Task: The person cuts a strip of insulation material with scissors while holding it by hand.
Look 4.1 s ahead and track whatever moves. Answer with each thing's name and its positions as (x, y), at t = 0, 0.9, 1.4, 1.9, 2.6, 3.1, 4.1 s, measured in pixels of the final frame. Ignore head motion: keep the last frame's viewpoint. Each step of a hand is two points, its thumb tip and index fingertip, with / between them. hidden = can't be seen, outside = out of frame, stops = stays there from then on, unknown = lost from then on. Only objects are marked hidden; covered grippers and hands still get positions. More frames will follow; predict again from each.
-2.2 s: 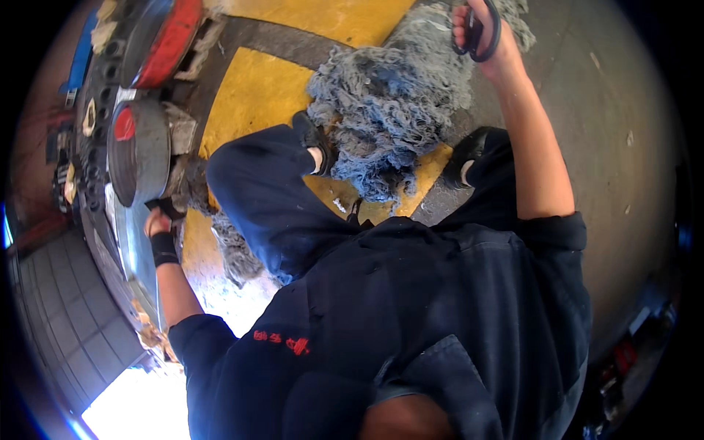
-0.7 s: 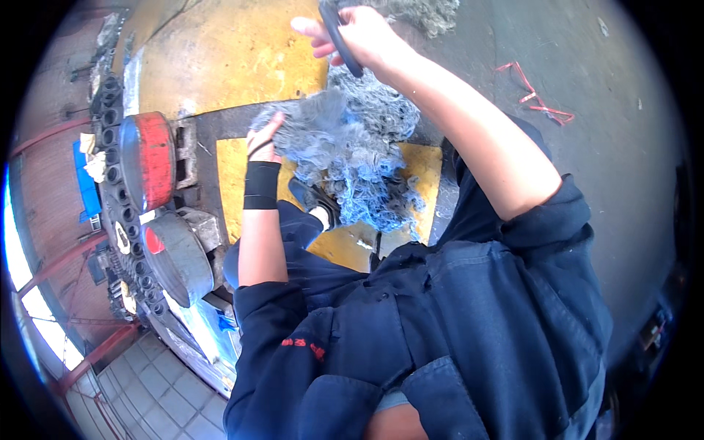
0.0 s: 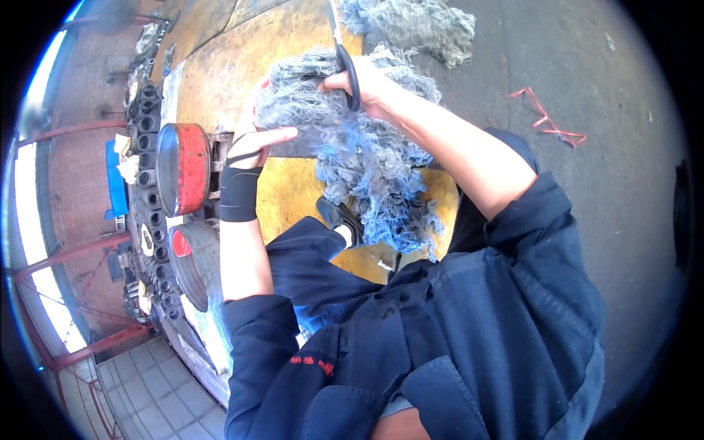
black-handled scissors: (343, 59) (328, 74) (333, 91) (364, 74) (438, 52) (375, 84) (314, 81)
clump of grey fibers: (299, 97) (239, 115) (211, 152) (187, 186) (172, 284) (241, 329) hidden
left hand: (294, 132)/(269, 78) (231, 107)/(231, 91) (186, 151)/(185, 140) (164, 191)/(161, 181) (146, 297)/(152, 290) (230, 337)/(232, 333) (378, 142)/(366, 111)
right hand: (318, 88)/(323, 83) (315, 105)/(317, 98) (325, 121)/(336, 121) (360, 104)/(375, 96) (434, 59)/(442, 60) (372, 98)/(388, 89) (306, 106)/(318, 111)

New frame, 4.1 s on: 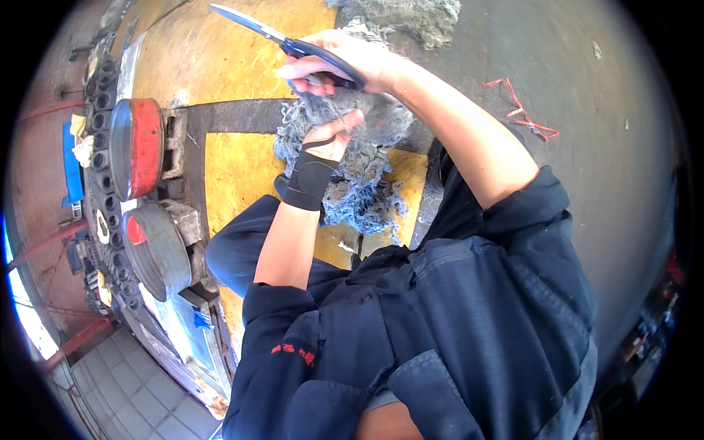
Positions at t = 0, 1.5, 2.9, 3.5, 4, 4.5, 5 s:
black-handled scissors: (293, 46) (303, 82) (370, 39) (365, 39) (323, 45) (325, 40) (340, 34)
clump of blue-grey fibers: (341, 110) (255, 139) hidden hidden hidden hidden hidden
clump of dark grey fibers: hidden hidden hidden (322, 147) (241, 94) (279, 110) (307, 118)
left hand: (355, 120)/(341, 85) (227, 153)/(236, 130) (369, 199)/(379, 167) (325, 160)/(319, 145) (237, 100)/(230, 77) (285, 117)/(274, 101) (358, 158)/(323, 126)
right hand: (281, 74)/(292, 81) (295, 104)/(296, 107) outside/(360, 12) (328, 5)/(340, 21) (295, 74)/(315, 75) (299, 68)/(320, 69) (307, 53)/(326, 65)

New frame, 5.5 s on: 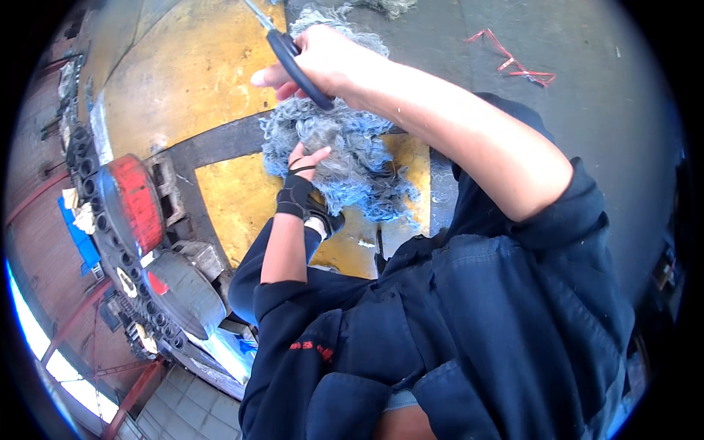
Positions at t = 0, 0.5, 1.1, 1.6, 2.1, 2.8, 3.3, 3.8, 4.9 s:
black-handled scissors: (278, 42) (268, 66) (255, 110) (341, 127) (315, 88) (286, 84) (269, 40) (245, 96) (312, 16)
large heap of grey-blue fibers: (341, 152) (341, 152) (341, 152) (324, 140) (321, 160) (332, 148) (318, 136) (323, 142) (314, 121)
clump of dark grey fibers: (317, 134) (163, 153) (106, 191) (67, 295) (243, 345) hidden hidden hidden hidden
clump of grey fibers: hidden hidden hidden hidden hidden hidden (248, 118) (231, 125) (273, 72)
left hand: (331, 148)/(317, 138) (138, 189)/(142, 157) (88, 222)/(88, 196) (60, 318)/(55, 301) (235, 363)/(237, 356) (303, 209)/(271, 183) (248, 125)/(257, 113) (231, 121)/(251, 110) (237, 152)/(237, 136)
right hand: (254, 88)/(284, 78) (258, 119)/(273, 97) (274, 141)/(277, 123) (344, 120)/(350, 112) (315, 103)/(325, 100) (277, 112)/(285, 110) (256, 91)/(305, 71) (253, 151)/(274, 109) (280, 8)/(290, 12)

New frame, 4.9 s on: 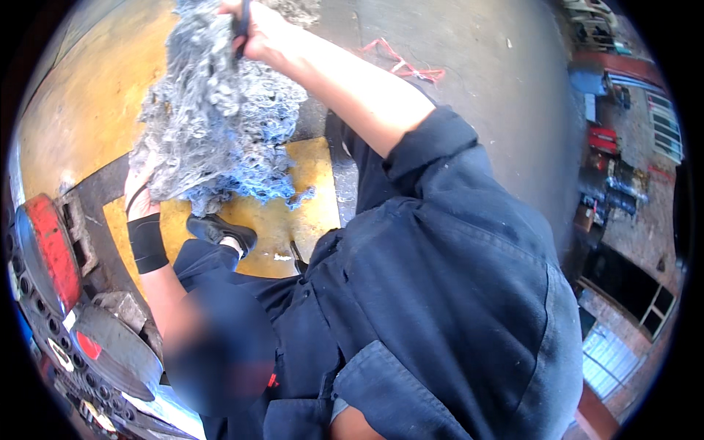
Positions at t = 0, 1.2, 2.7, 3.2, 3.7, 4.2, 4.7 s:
black-handled scissors: (242, 20) outside (167, 130) (248, 69) (278, 37) (163, 151) (191, 70)
large heap of grey-blue fibers: (225, 126) (206, 135) (221, 155) (226, 146) (233, 142) (251, 128) (250, 141)
clump of grey fibers: (198, 71) (187, 62) (93, 188) (99, 226) (73, 286) (76, 199) (140, 175)
left hand: (154, 157)/(154, 142) (177, 122)/(130, 106) (71, 186)/(81, 163) (83, 233)/(87, 217) (59, 284)/(61, 268) (50, 188)/(54, 171) (140, 197)/(140, 184)
right hand: (218, 10)/(225, 14) (186, 17)/(185, 23) (174, 157)/(180, 148) (248, 82)/(262, 73) (282, 66)/(296, 52) (175, 201)/(171, 164) (198, 111)/(196, 94)

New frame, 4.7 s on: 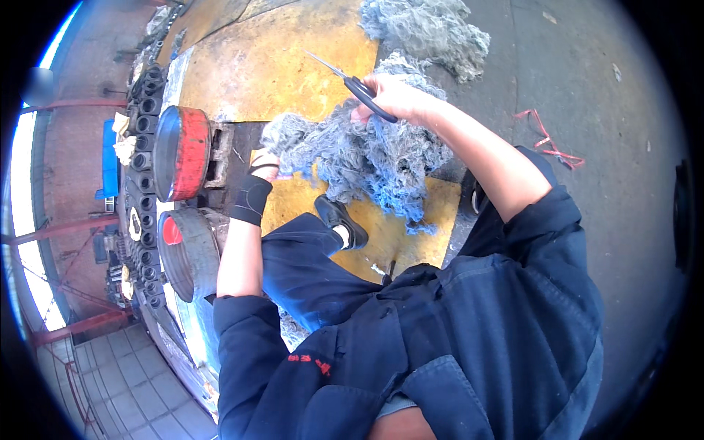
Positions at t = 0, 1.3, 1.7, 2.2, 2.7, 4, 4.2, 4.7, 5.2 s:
black-handled scissors: (354, 85) (342, 107) (335, 134) (348, 112) (423, 75) (365, 73) (372, 80) (389, 96) (402, 96)
large heap of grey-blue fibers: (385, 154) (391, 168) (391, 168) (385, 166) (381, 156) (385, 161) stops
clump of grey fibers: (295, 141) (348, 196) (234, 133) (170, 137) (126, 206) hidden hidden hidden hidden
clump of grey fibers: hidden hidden hidden hidden hidden (349, 176) (323, 131) (225, 294) (319, 368)
left hand: (288, 157)/(292, 149) (330, 200)/(333, 177) (231, 144)/(245, 120) (174, 148)/(182, 134) (137, 203)/(137, 197) (321, 182)/(329, 157) (287, 146)/(295, 125) (219, 308)/(220, 303) (313, 375)/(318, 371)
right hand: (352, 116)/(356, 103) (340, 130)/(345, 122) (328, 151)/(342, 156) (347, 135)/(351, 128) (416, 89)/(430, 90) (350, 96)/(355, 98) (342, 131)/(344, 135) (367, 99)/(375, 105) (388, 103)/(393, 104)

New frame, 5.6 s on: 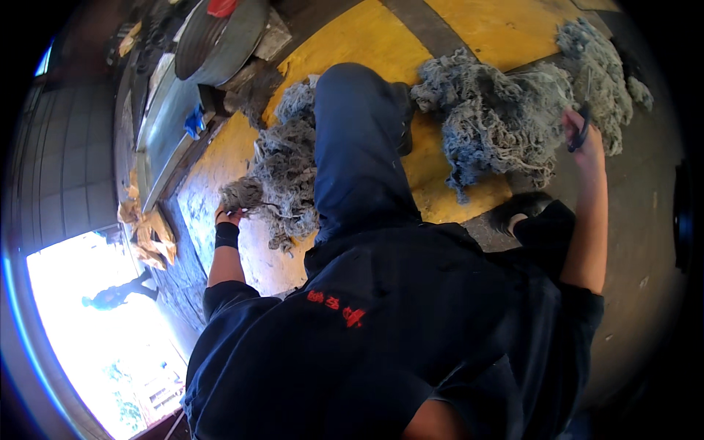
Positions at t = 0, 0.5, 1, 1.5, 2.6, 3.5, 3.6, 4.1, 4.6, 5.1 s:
black-handled scissors: (583, 118) (629, 141) (623, 140) (620, 131) (604, 72) (602, 73) (600, 73) (591, 72) (570, 67) (553, 76)
clump of grey fibers: hidden hidden hidden hidden outside (552, 46) (551, 50) (555, 60) (538, 1) outside
left hand: (220, 200)/(228, 198) (222, 109)/(219, 112) (467, 132)/(478, 96) (486, 156)/(500, 123) unknown
right hand: (569, 109)/(567, 111) (644, 118)/(629, 121) (645, 123)/(631, 121) (635, 111)/(627, 116) (586, 72)/(583, 64) (578, 71)/(571, 65) (577, 70)/(570, 63) (575, 66)/(558, 60) (557, 63)/(541, 73) (539, 89)/(531, 88)

